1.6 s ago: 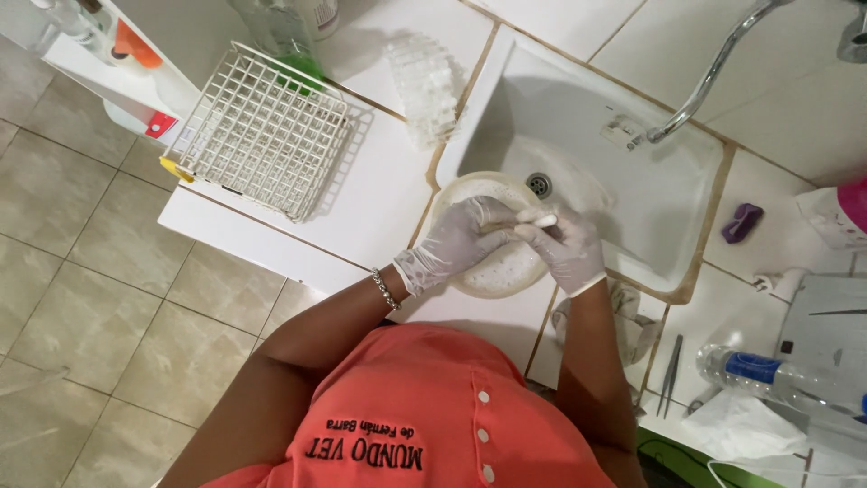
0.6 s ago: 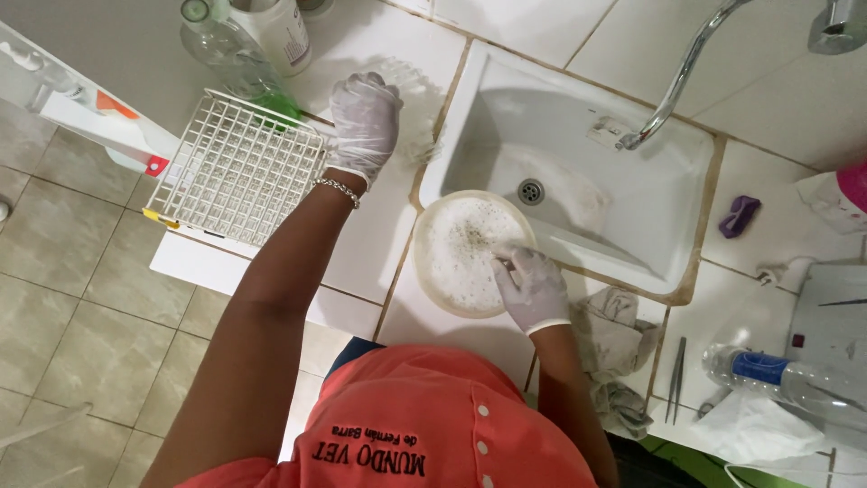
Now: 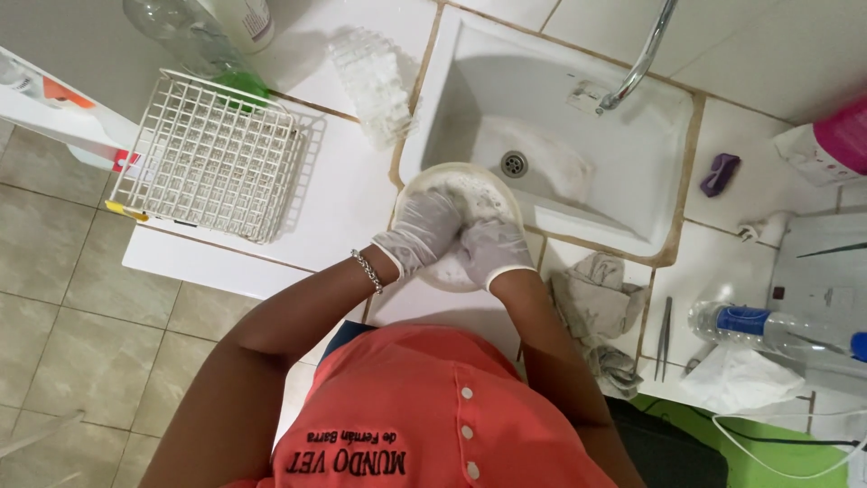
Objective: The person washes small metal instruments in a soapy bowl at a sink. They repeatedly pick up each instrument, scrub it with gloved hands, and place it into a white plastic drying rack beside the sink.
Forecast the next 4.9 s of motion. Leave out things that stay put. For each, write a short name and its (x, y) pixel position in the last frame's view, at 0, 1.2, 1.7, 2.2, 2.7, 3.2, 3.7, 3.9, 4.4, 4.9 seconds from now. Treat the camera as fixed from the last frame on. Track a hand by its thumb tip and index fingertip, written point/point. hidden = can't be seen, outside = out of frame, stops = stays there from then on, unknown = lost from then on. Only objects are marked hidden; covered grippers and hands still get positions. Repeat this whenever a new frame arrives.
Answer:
thin wire test tube brush: hidden (522, 233) (521, 225) (482, 216) (471, 209) (469, 211) (466, 211) (490, 210) (492, 221) hidden
small clear test tube: hidden (461, 212) (461, 214) (448, 211) (442, 198) (439, 202) (434, 193) (420, 188) (406, 171) (456, 187)
left hand: (457, 216)/(453, 204) (460, 225)/(468, 211) (469, 212)/(468, 202) (477, 219)/(472, 206) (469, 211)/(457, 205) (480, 215)/(467, 206) (464, 212)/(454, 211) (456, 202)/(448, 202) (441, 185)/(441, 187) (447, 221)/(444, 203)
right hand: (458, 244)/(470, 248) (520, 241)/(527, 233) (528, 225)/(526, 221) (490, 219)/(497, 204) (494, 220)/(502, 212) (495, 220)/(502, 211) (491, 223)/(498, 213) (520, 221)/(526, 213) (521, 235)/(529, 228) (474, 233)/(477, 229)

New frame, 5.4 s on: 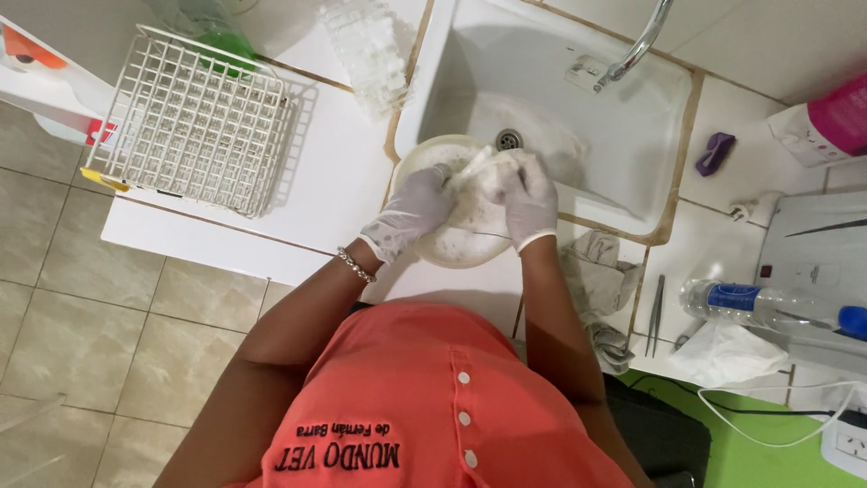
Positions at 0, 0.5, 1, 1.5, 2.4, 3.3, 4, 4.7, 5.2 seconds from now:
small clear test tube: (471, 168) (473, 179) (481, 161) (505, 162) (398, 112) hidden hidden hidden hidden
left hand: (464, 185)/(461, 172) (458, 226)/(456, 203) (467, 190)/(474, 183) (486, 200)/(493, 202) (433, 135)/(454, 122) outside (449, 164)/(443, 161) (451, 163)/(442, 173) (484, 189)/(492, 183)
right hand: (509, 160)/(502, 158) (487, 158)/(488, 150) (478, 163)/(491, 132) (511, 153)/(511, 128) (461, 196)/(470, 197) (456, 206)/(447, 187) (445, 218)/(469, 201) (497, 216)/(503, 213) (555, 223)/(559, 213)

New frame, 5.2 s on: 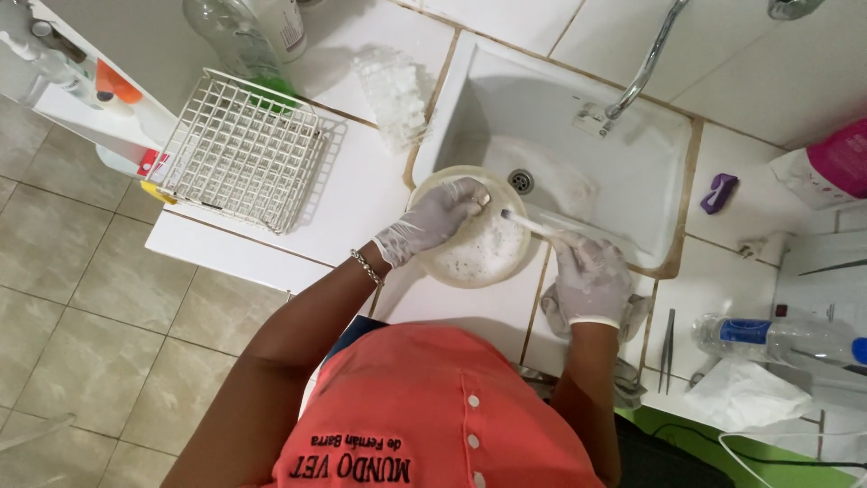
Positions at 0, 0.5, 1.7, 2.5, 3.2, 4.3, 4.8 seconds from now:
thin wire test tube brush: (540, 230) (522, 234) (505, 218) (545, 211) hidden hidden hidden
small clear test tube: (481, 199) (460, 192) (463, 194) (469, 188) (461, 181) (476, 201) (476, 205)
left hand: (487, 211)/(494, 206) (470, 186)/(473, 174) (475, 193)/(478, 181) (458, 196)/(458, 189) (451, 188)/(452, 189) (465, 210)/(468, 205) (462, 215)/(466, 217)
right hand: (553, 244)/(556, 235) (537, 244)/(540, 240) (524, 227)/(525, 224) (574, 223)/(571, 227) (475, 237)/(482, 233) (499, 187)/(510, 184) (501, 182)/(503, 177)

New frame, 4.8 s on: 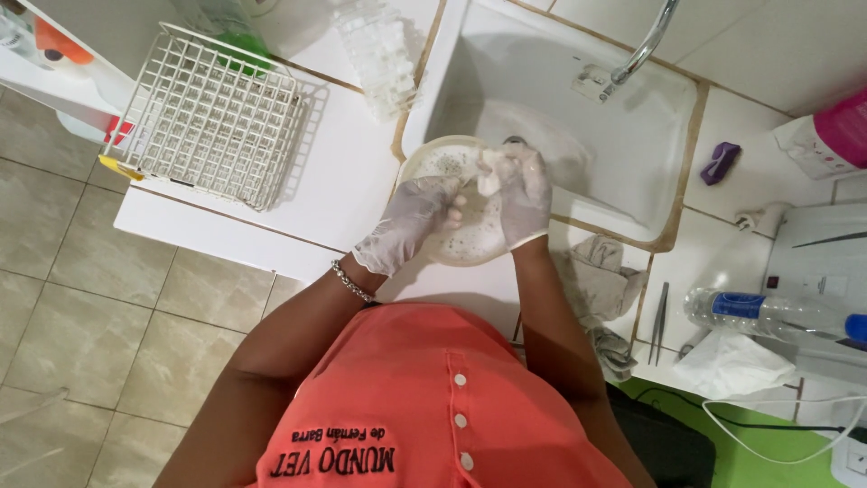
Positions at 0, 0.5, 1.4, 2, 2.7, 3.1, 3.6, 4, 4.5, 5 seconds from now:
small clear test tube: (473, 179) (476, 178) (473, 177) (466, 178) (474, 174) (472, 174) outside hidden hidden hidden
left hand: (458, 190)/(462, 192) (465, 180)/(472, 185) (473, 187)/(469, 183) (474, 188)/(475, 175) (474, 190)/(479, 186) (475, 182)/(475, 169) outside outside (460, 174)/(449, 169) (450, 177)/(444, 176)
right hand: (501, 154)/(503, 149) (521, 151)/(518, 150) (485, 173)/(483, 172) (476, 178)/(475, 174) (469, 178)/(473, 177) (480, 175)/(489, 164) (503, 179)/(499, 162) (502, 169)/(496, 156) (453, 215)/(473, 205) (477, 223)/(486, 228)

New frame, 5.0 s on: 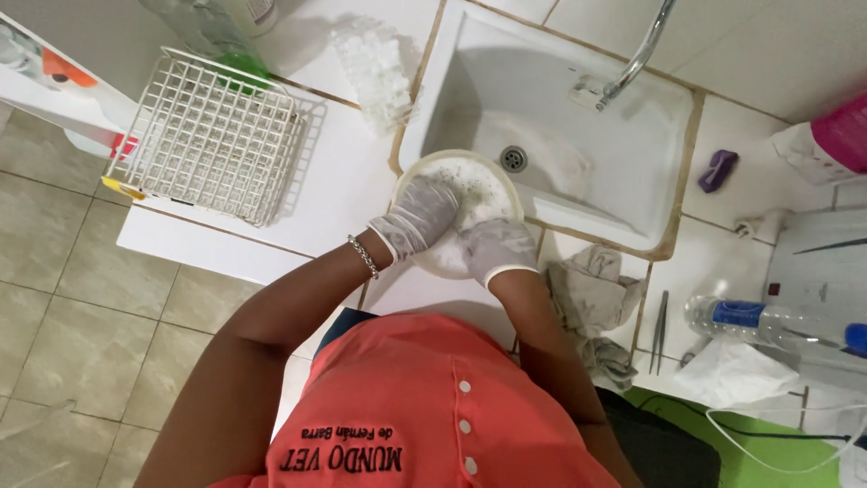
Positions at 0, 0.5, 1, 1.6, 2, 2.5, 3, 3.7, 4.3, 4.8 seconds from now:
thin wire test tube brush: hidden (508, 219) (506, 223) (482, 200) (491, 202) (489, 202) (501, 211) hidden hidden hidden
small clear test tube: hidden (461, 184) (457, 193) (453, 182) (436, 173) (437, 173) (433, 159) (440, 163) (468, 189) (488, 182)
left hand: (446, 196)/(440, 195) (473, 194)/(477, 188) (451, 177)/(454, 173) (467, 195)/(461, 187) (448, 170)/(442, 163) (449, 173)/(446, 163) (451, 160)/(453, 147) (456, 183)/(450, 149) (469, 203)/(478, 185) (467, 204)/(477, 201)
right hand: (472, 248)/(481, 252) (536, 234)/(541, 232) (530, 238)/(532, 238) (498, 222)/(500, 219) (517, 219)/(520, 216) (514, 220)/(516, 217) (526, 233)/(528, 231) (471, 218)/(479, 225) (479, 191)/(480, 182) (506, 177)/(498, 161)

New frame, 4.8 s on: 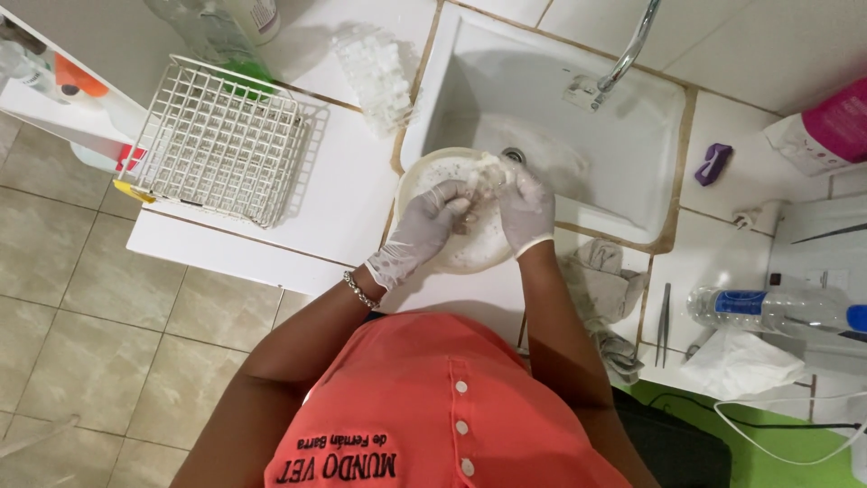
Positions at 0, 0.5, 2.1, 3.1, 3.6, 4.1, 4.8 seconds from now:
small clear test tube: (485, 180) (496, 176) (455, 193) (467, 198) (459, 193) hidden hidden
left hand: (466, 201)/(476, 198) (471, 205)/(481, 203) (450, 206)/(448, 191) (451, 206)/(445, 207) (444, 198)/(453, 184) (435, 190)/(438, 186) (463, 212)/(456, 206)
right hand: (502, 175)/(495, 161) (495, 176)/(493, 170) (461, 197)/(467, 195) (484, 202)/(479, 196) (482, 186)/(481, 182) (458, 231)/(476, 223) (458, 247)/(471, 244)

